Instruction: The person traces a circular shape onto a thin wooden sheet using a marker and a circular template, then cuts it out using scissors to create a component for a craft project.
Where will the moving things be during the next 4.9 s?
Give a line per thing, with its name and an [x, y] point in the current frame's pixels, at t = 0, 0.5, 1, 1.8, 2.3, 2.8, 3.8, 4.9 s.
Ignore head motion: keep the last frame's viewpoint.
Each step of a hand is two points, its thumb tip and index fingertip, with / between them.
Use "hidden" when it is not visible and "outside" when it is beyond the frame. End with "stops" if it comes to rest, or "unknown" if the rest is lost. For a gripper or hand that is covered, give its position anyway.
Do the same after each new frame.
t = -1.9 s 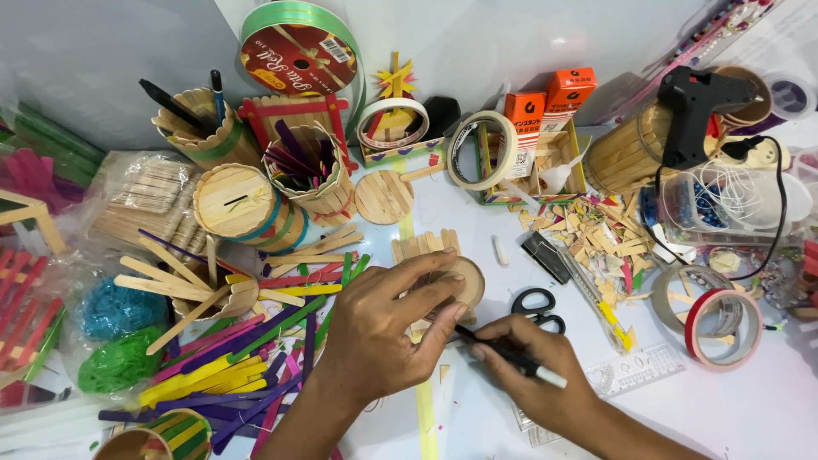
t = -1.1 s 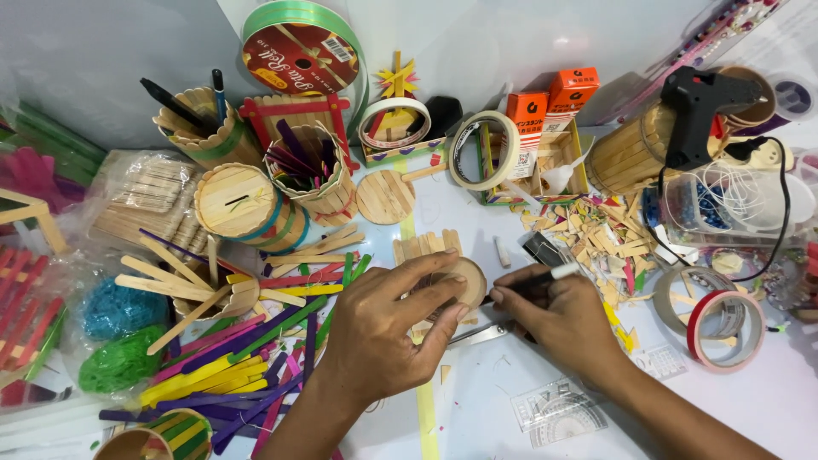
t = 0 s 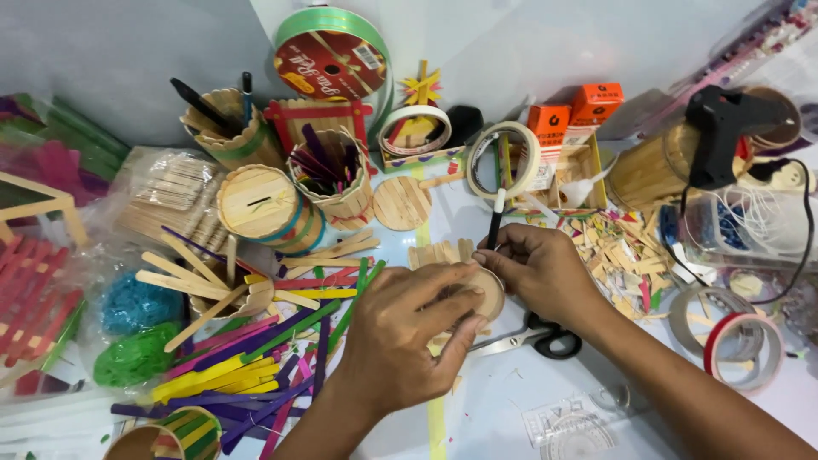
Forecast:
black marker: [495, 225] [466, 216] [437, 223] [397, 209] [356, 258] [354, 280] [359, 283] [363, 264]
left hand: [479, 317]/[479, 305] [475, 314]/[473, 299] [470, 310]/[466, 296] [462, 313]/[457, 295] [463, 306]/[454, 286] [464, 309]/[456, 288] stops
right hand: [478, 254]/[488, 264] [455, 248]/[467, 252] [433, 243]/[446, 250] [394, 243]/[413, 242] [377, 283]/[381, 293] [382, 296]/[401, 276] [390, 295]/[403, 283] [380, 291]/[389, 289]

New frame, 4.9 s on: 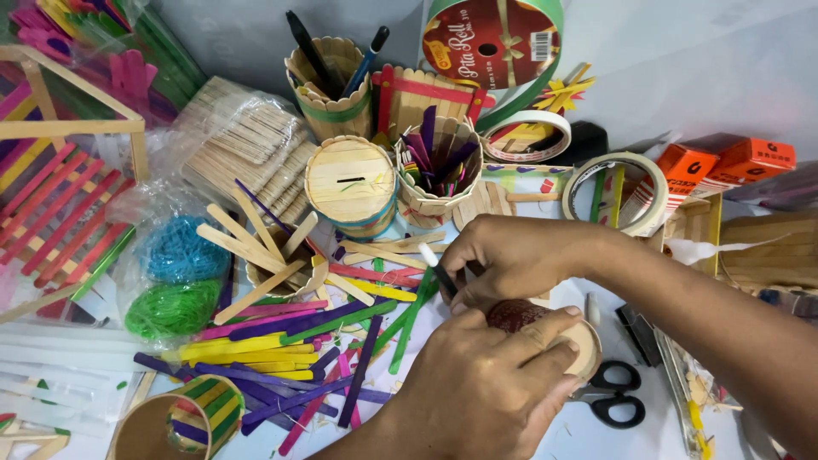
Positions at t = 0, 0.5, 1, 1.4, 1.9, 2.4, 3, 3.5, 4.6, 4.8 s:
black marker: [441, 275] [467, 259] [476, 265] [487, 260] [510, 248] [553, 255] [590, 277] [614, 300] [642, 368] [704, 352]
left hand: [572, 377]/[572, 346] [580, 380]/[575, 356] [581, 384]/[578, 361] [579, 386]/[575, 362] [580, 383]/[578, 362] [588, 384]/[587, 362] [587, 384]/[587, 362] [585, 384]/[586, 366] [598, 382]/[598, 362] [617, 420]/[594, 361]
right hand: [453, 310]/[464, 310] [462, 284]/[490, 283] [473, 290]/[477, 291] [481, 287]/[490, 288] [498, 273]/[500, 274] [533, 265]/[532, 271] [568, 279]/[567, 290] [586, 299]/[581, 302] [610, 364]/[608, 354] [668, 345]/[659, 345]

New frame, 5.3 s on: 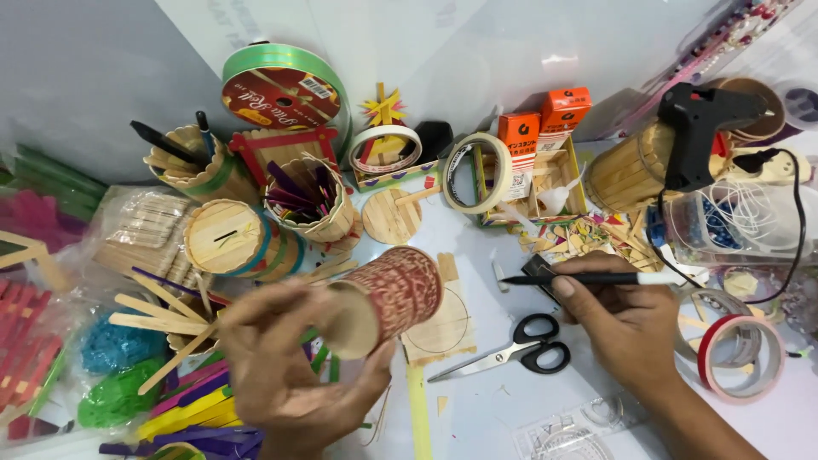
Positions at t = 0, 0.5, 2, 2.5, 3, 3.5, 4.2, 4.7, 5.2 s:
red patterned paper cup: [381, 302] [390, 383] [375, 425] [380, 429] [380, 431] [376, 425] [385, 410] [379, 418] [365, 366]
black marker: [588, 279] [543, 297] [439, 315] [447, 330] [442, 330] [420, 173] [128, 125] [123, 135] [118, 144]
white marker cap: [501, 275] [501, 275] [505, 257] [480, 267] [472, 271] [509, 112] hidden hidden [67, 123]
left hand: [389, 339]/[323, 298] [349, 329]/[373, 300] [421, 414]/[428, 406] [424, 420]/[432, 418] [428, 416]/[438, 409] [402, 372]/[417, 347] [413, 369]/[424, 349] [406, 369]/[412, 348] [333, 390]/[322, 332]
right hand: [562, 283]/[559, 274] [595, 347]/[535, 276] [503, 268]/[490, 248] [485, 266]/[465, 242] [472, 280]/[459, 271] [473, 133]/[485, 103] [152, 106]/[151, 115] [108, 133]/[109, 151] [377, 420]/[343, 315]

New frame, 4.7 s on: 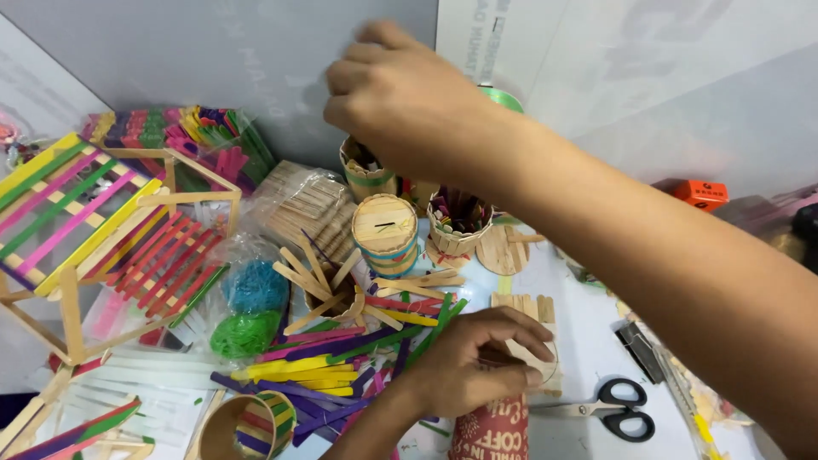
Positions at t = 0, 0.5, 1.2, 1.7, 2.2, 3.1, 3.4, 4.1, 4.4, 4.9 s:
red patterned paper cup: [491, 415] [503, 362] [525, 229] stops
thin sheet of joined wooden sticks: [525, 345] [525, 345] [525, 345] [528, 345] [547, 340] [495, 307] [497, 307] [510, 344] stops
black-handled scissors: [597, 409] [597, 409] [597, 409] [597, 409] [597, 409] [591, 412] [622, 391] [593, 395] stops
left hand: [536, 376]/[544, 359] [507, 365]/[495, 317] [509, 325]/[478, 336] [503, 328]/[495, 335] [535, 339]/[526, 334] [500, 309]/[499, 294] [500, 310]/[493, 323] [510, 337]/[450, 344] [513, 340]/[456, 349] [513, 341]/[459, 350]
right hand: [364, 120]/[360, 133] [507, 412]/[483, 314] [527, 258]/[554, 198] [574, 326]/[566, 311] [596, 329]/[587, 349] [626, 436]/[593, 402] [635, 415]/[611, 378] [602, 432]/[561, 387] [600, 435]/[560, 393] [598, 435]/[558, 394]

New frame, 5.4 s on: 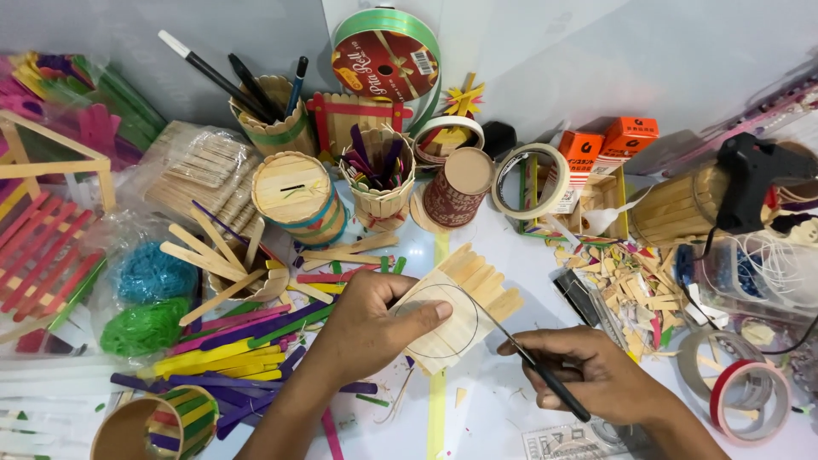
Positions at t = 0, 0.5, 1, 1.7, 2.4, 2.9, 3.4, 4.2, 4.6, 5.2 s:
thin sheet of joined wooden sticks: [449, 309] [448, 313] [449, 314] [454, 323] [455, 325] [453, 333] [459, 339] [464, 338] [463, 341] [469, 355]
left hand: [448, 306]/[383, 321] [448, 310]/[380, 322] [449, 312]/[382, 324] [459, 332]/[425, 348] [462, 333]/[441, 347] [462, 339]/[444, 350] [468, 334]/[461, 340] [471, 328]/[444, 343] [470, 334]/[452, 346] [477, 343]/[412, 340]
right hand: [534, 396]/[500, 350] [533, 397]/[508, 340] [535, 391]/[512, 338] [532, 403]/[501, 352] [532, 404]/[508, 344] [528, 404]/[504, 350] [527, 403]/[505, 346] [526, 401]/[508, 343] [525, 403]/[503, 345] [525, 406]/[501, 351]

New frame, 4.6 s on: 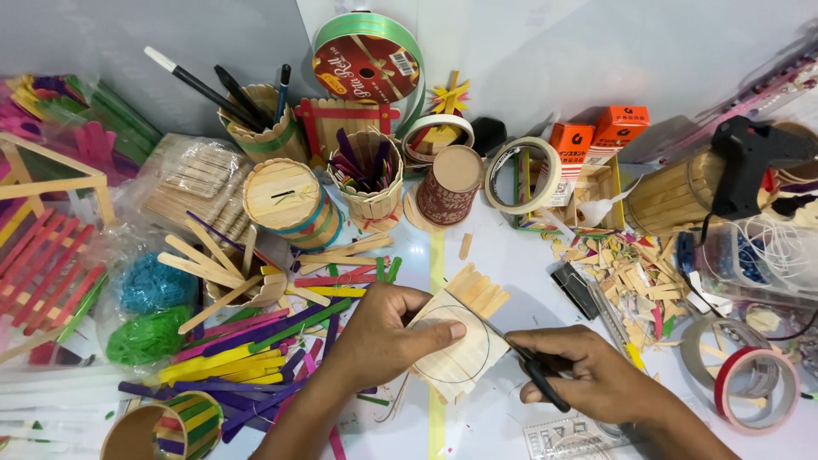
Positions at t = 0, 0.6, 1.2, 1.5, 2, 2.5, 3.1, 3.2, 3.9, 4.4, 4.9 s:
thin sheet of joined wooden sticks: [456, 337] [463, 351] [457, 350] [463, 359] [460, 360] [467, 371] [469, 375] [472, 377] [470, 379] [477, 384] [478, 393]
left hand: [463, 330]/[445, 343] [471, 339]/[405, 339] [453, 308]/[456, 322] [461, 316]/[465, 322] [457, 315]/[464, 314] [467, 324]/[474, 321] [469, 329]/[477, 325] [471, 333]/[478, 329] [472, 334]/[479, 332] [477, 335]/[483, 335] [482, 344]/[490, 342]
right hand: [522, 397]/[500, 340] [522, 400]/[497, 346] [519, 395]/[496, 339] [519, 397]/[491, 346] [519, 401]/[493, 345] [516, 399]/[490, 352] [513, 400]/[486, 354] [514, 404]/[487, 355] [510, 401]/[488, 361] [514, 384]/[486, 357] [507, 387]/[485, 360]

